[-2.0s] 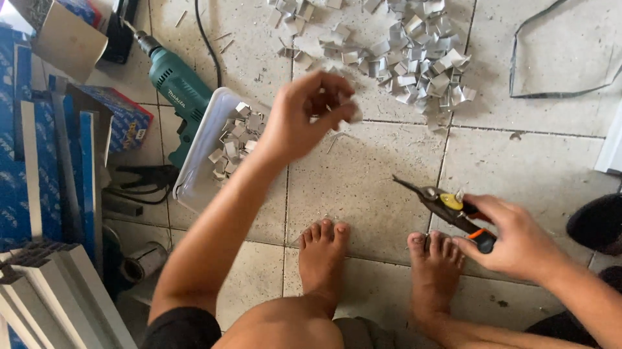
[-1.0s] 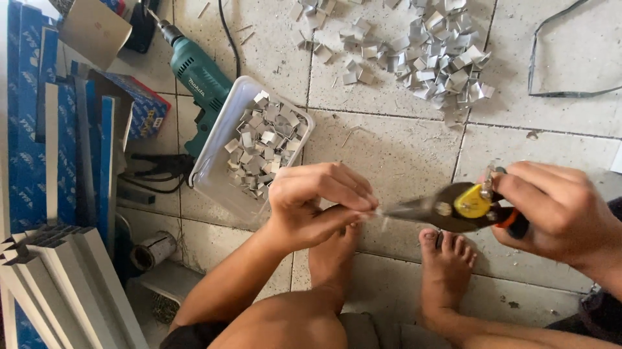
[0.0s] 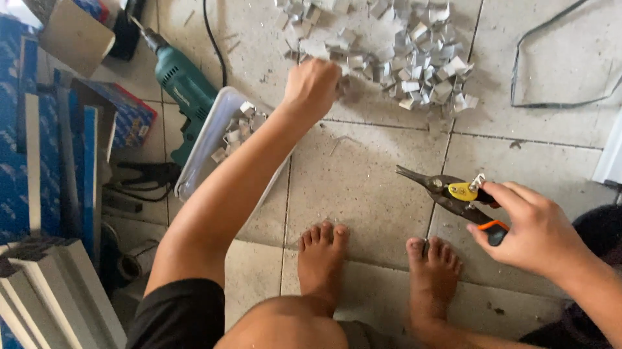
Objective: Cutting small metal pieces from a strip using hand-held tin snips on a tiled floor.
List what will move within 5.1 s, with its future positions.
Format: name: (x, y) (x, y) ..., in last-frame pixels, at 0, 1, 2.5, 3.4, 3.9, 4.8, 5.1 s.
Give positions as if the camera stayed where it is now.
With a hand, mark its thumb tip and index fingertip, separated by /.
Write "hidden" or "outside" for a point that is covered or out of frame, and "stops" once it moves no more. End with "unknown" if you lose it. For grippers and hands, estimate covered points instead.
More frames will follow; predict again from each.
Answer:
tin snips with orange and black handles: (459, 196) (446, 211) (432, 212) (460, 198) (467, 202) (440, 196) (433, 205)
small bent metal piece: (342, 85) (363, 212) (337, 227) hidden hidden hidden hidden
small bent metal piece: hidden (343, 91) (343, 91) (343, 91) (347, 84) (348, 190) (342, 203)
left hand: (335, 86)/(327, 91) (364, 210)/(358, 205) (338, 225)/(333, 221) (268, 144)/(259, 123) (338, 79)/(333, 83) (354, 189)/(348, 156) (349, 201)/(343, 170)
right hand: (481, 228)/(484, 184) (472, 235)/(467, 183) (468, 199)/(460, 184) (486, 229)/(486, 187) (486, 235)/(492, 192) (463, 228)/(466, 173) (460, 228)/(459, 180)

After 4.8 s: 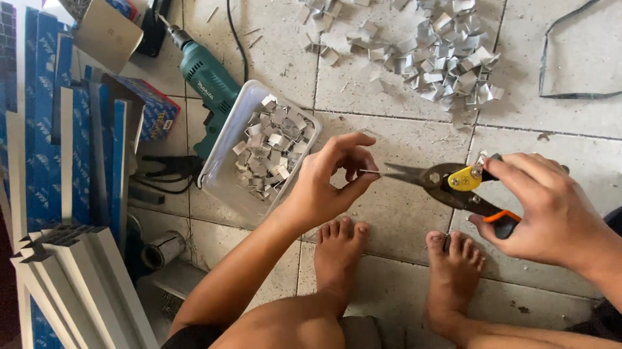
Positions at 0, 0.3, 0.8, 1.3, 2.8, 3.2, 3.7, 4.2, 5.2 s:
tin snips with orange and black handles: (460, 186) (452, 196) (449, 195) (450, 193) (472, 176) (471, 186) (449, 197) (444, 187) (461, 187)
small bent metal piece: (369, 173) (363, 185) (354, 196) (343, 189) hidden hidden hidden hidden hidden
small bent metal piece: hidden hidden hidden hidden hidden (380, 57) (371, 149) (373, 182) (362, 200)
left hand: (373, 176)/(368, 140) (367, 188)/(362, 155) (364, 201)/(353, 168) (354, 189)/(333, 156) (264, 149)/(265, 135) (372, 80)/(376, 83) (375, 157)/(372, 147) (375, 188)/(367, 180) (356, 199)/(348, 208)
right hand: (484, 219)/(489, 162) (480, 220)/(481, 170) (486, 196)/(488, 186) (469, 217)/(463, 159) (494, 203)/(496, 162) (463, 213)/(478, 173) (453, 213)/(458, 178) (455, 210)/(451, 162) (460, 203)/(463, 151)

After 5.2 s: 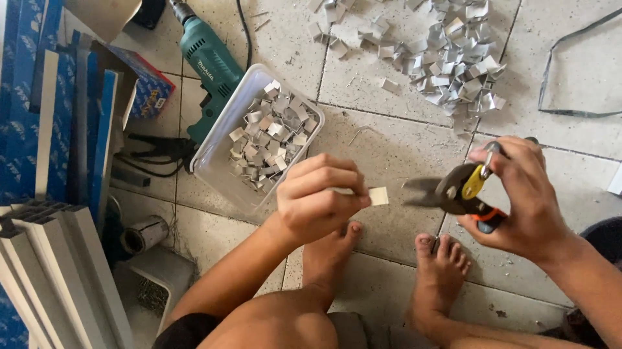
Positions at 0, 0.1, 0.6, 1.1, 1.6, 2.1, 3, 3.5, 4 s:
tin snips with orange and black handles: (465, 191) (457, 199) (453, 186) (442, 199) (449, 192) (476, 176) (458, 193) (451, 202) (450, 199)
small bent metal piece: (338, 47) (338, 47) (338, 47) (338, 47) (342, 47) (383, 157) (383, 179) (369, 181) (367, 178)
left hand: (371, 195)/(363, 204) (375, 191)/(363, 202) (369, 195)/(359, 198) (322, 66)/(313, 54) (336, 41)/(337, 40) (379, 170)/(408, 144) (378, 179)/(379, 175) (374, 186)/(369, 183) (369, 185)/(360, 182)
right hand: (460, 207)/(471, 155) (452, 208)/(466, 159) (463, 170)/(480, 162) (448, 216)/(460, 175) (458, 221)/(470, 174) (470, 207)/(494, 150) (473, 222)/(476, 166) (469, 239)/(473, 177) (474, 218)/(474, 189)

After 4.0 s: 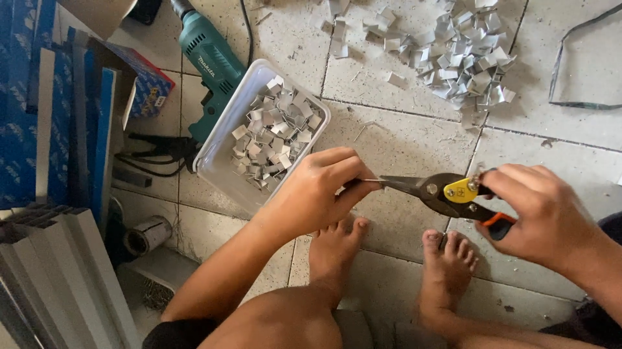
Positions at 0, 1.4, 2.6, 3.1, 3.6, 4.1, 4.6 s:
tin snips with orange and black handles: (457, 197) (519, 262) (490, 231) (476, 225) (463, 217) (496, 191) (498, 215)
small bent metal piece: (373, 181) (388, 179) (397, 184) (394, 172) (394, 182) hidden hidden
left hand: (375, 187)/(365, 185) (399, 197)/(382, 192) (400, 201)/(388, 191) (396, 188)/(381, 180) (399, 198)/(386, 191) (287, 152)/(283, 137) (380, 72)/(381, 64)
right hand: (482, 216)/(482, 186) (487, 255)/(482, 215) (467, 284)/(438, 203) (458, 277)/(434, 202) (453, 271)/(430, 204) (485, 251)/(469, 190) (476, 230)/(482, 192)

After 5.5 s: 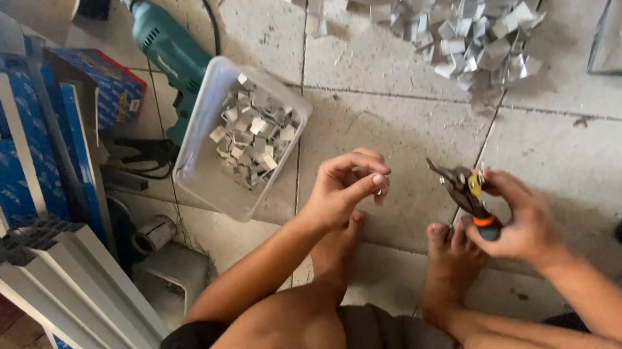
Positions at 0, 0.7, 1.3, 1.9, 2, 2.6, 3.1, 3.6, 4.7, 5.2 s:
tin snips with orange and black handles: (467, 192) (474, 186) (466, 198) (440, 219) (441, 219) (441, 217) (447, 219) (449, 209) (508, 197) (478, 211)
small bent metal piece: (380, 186) (362, 197) (349, 210) (352, 227) (353, 226) (345, 236) (345, 239) (322, 229) hidden hidden
small bent metal piece: hidden hidden hidden hidden hidden hidden hidden hidden (395, 150) (381, 209)
left hand: (380, 181)/(382, 176) (363, 194)/(365, 185) (362, 206)/(355, 189) (363, 224)/(355, 216) (363, 223)/(353, 216) (353, 232)/(336, 227) (355, 231)/(342, 227) (335, 212)/(322, 209) (391, 154)/(401, 155) (381, 209)/(372, 183)
right hand: (471, 222)/(479, 174) (477, 220)/(484, 172) (477, 239)/(478, 183) (467, 250)/(457, 192) (467, 254)/(457, 193) (477, 232)/(461, 195) (469, 245)/(452, 186) (480, 216)/(482, 187) (504, 241)/(519, 185) (504, 249)/(495, 187)

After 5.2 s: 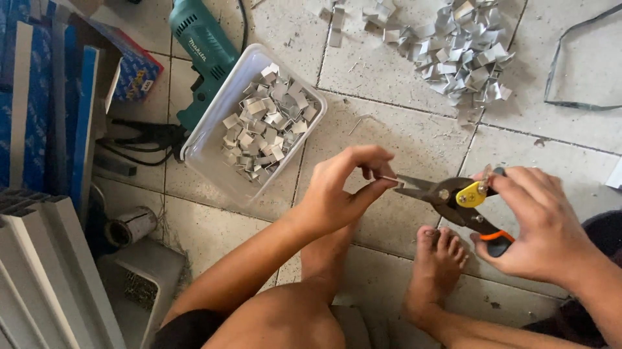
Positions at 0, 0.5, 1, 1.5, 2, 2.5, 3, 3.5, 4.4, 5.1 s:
tin snips with orange and black handles: (464, 202) (448, 199) (478, 173) (480, 185) (445, 186) (457, 172) (441, 183) (450, 189) (452, 196) (441, 173)
small bent metal piece: (392, 180) (374, 183) hidden hidden hidden hidden hidden hidden hidden hidden
small bent metal piece: (334, 39) (334, 39) (334, 39) (334, 39) (353, 76) (376, 120) (367, 168) (373, 180) hidden hidden
left hand: (390, 183)/(388, 154) (373, 187)/(357, 170) (277, 142)/(274, 136) (325, 11)/(326, 15) (334, 13)/(334, 15) (367, 122)/(380, 114) (365, 176)/(365, 160) (369, 182)/(350, 172) (382, 3)/outside (375, 147)/(363, 133)
right hand: (484, 237)/(479, 179) (469, 222)/(471, 183) (490, 202)/(498, 160) (460, 203)/(468, 161) (446, 208)/(468, 146) (449, 197)/(463, 155) (472, 209)/(479, 147) (471, 194)/(498, 170) (481, 227)/(493, 193) (452, 207)/(466, 151)

